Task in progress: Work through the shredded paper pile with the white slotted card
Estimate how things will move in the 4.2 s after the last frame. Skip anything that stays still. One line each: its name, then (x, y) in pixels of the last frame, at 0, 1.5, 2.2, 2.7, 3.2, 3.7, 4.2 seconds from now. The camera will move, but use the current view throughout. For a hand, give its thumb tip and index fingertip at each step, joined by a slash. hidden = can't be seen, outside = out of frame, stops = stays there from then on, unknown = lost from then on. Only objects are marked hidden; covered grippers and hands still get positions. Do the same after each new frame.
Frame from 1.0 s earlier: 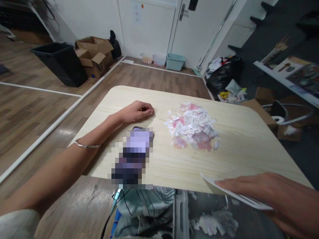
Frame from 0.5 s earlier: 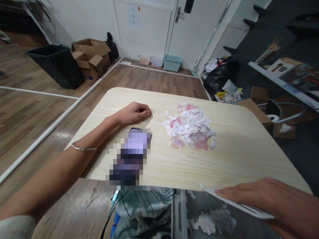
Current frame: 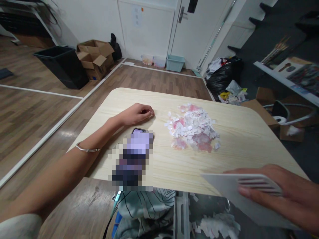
white slotted plastic card: (249, 198) (192, 191) (190, 195) (194, 195) (197, 198) (194, 202) (191, 204)
right hand: (230, 179)/(233, 179) (170, 180)/(184, 175) (170, 190)/(186, 182) (174, 187)/(187, 181) (177, 191)/(187, 182) (178, 195)/(188, 188) (175, 191)/(187, 189)

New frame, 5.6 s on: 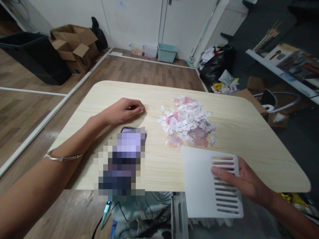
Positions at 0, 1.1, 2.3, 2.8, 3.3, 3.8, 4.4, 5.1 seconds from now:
white slotted plastic card: (210, 184) (217, 153) (199, 171) (199, 172) (194, 175) (192, 173) (190, 183) (186, 188)
right hand: (200, 175)/(217, 177) (195, 138)/(191, 132) (177, 153)/(175, 144) (175, 150)/(170, 143) (174, 155)/(168, 150) (173, 153)/(167, 147) (172, 166)/(165, 160) (173, 172)/(160, 164)

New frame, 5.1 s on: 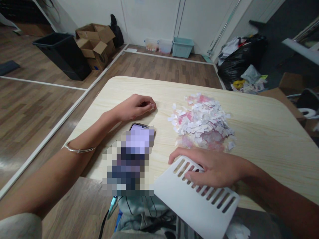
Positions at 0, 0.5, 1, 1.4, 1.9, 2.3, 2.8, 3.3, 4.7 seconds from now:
white slotted plastic card: (196, 197) (248, 174) (251, 165) (251, 163) (248, 164) (236, 173) (205, 180) (220, 177) (204, 193)
left hand: (155, 108)/(153, 112) (155, 107)/(153, 111) (155, 107)/(152, 111) (153, 111)/(145, 112) (156, 88)/(149, 104) (139, 95)/(144, 93) (149, 84)/(147, 89) (135, 65)/(125, 92) (138, 93)/(125, 84)
right hand: (182, 178)/(168, 165) (222, 148)/(211, 139) (223, 139)/(216, 132) (220, 137)/(215, 131) (219, 139)/(212, 134) (206, 149)/(200, 142) (184, 158)/(179, 147) (194, 151)/(187, 141) (185, 171)/(175, 161)

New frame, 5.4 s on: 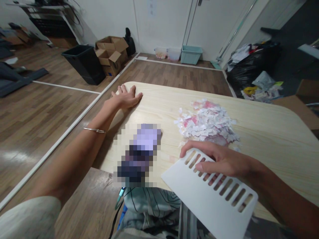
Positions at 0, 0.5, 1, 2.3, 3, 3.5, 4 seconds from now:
white slotted plastic card: (210, 193) (211, 193) (214, 187) (207, 184) (206, 187) stops
left hand: (142, 92)/(133, 86) (142, 83)/(135, 81) (138, 84)/(135, 81) (151, 94)/(139, 84) (152, 94)/(149, 84) (150, 92)/(150, 85) (150, 91)/(148, 85)
right hand: (189, 168)/(181, 159) (191, 170)/(182, 161) (194, 168)/(184, 160) (186, 161)/(180, 150) (186, 164)/(178, 155) stops

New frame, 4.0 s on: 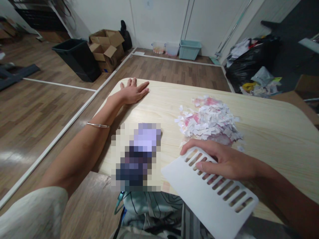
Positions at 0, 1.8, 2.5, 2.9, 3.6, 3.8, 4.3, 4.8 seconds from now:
white slotted plastic card: (210, 192) (201, 200) (256, 184) (294, 172) (257, 188) (251, 184) (247, 187) (228, 187)
right hand: (191, 165)/(179, 156) (188, 176)/(173, 164) unknown

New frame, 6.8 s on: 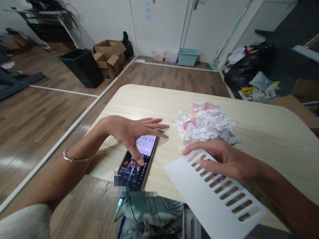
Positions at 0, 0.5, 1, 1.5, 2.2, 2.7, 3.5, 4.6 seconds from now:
left hand: (139, 172)/(166, 140) (142, 171)/(168, 138) (146, 172)/(171, 137) (160, 145)/(168, 135) (160, 140)/(167, 134) (159, 114)/(157, 118) (148, 111)/(152, 100) (148, 111)/(152, 101)
right hand: (191, 164)/(179, 156) (193, 159)/(178, 153) (193, 159)/(179, 154) (191, 160)/(178, 156) (191, 160)/(180, 156) (188, 165)/(178, 156) (189, 155)/(178, 151) (195, 166)/(178, 156)

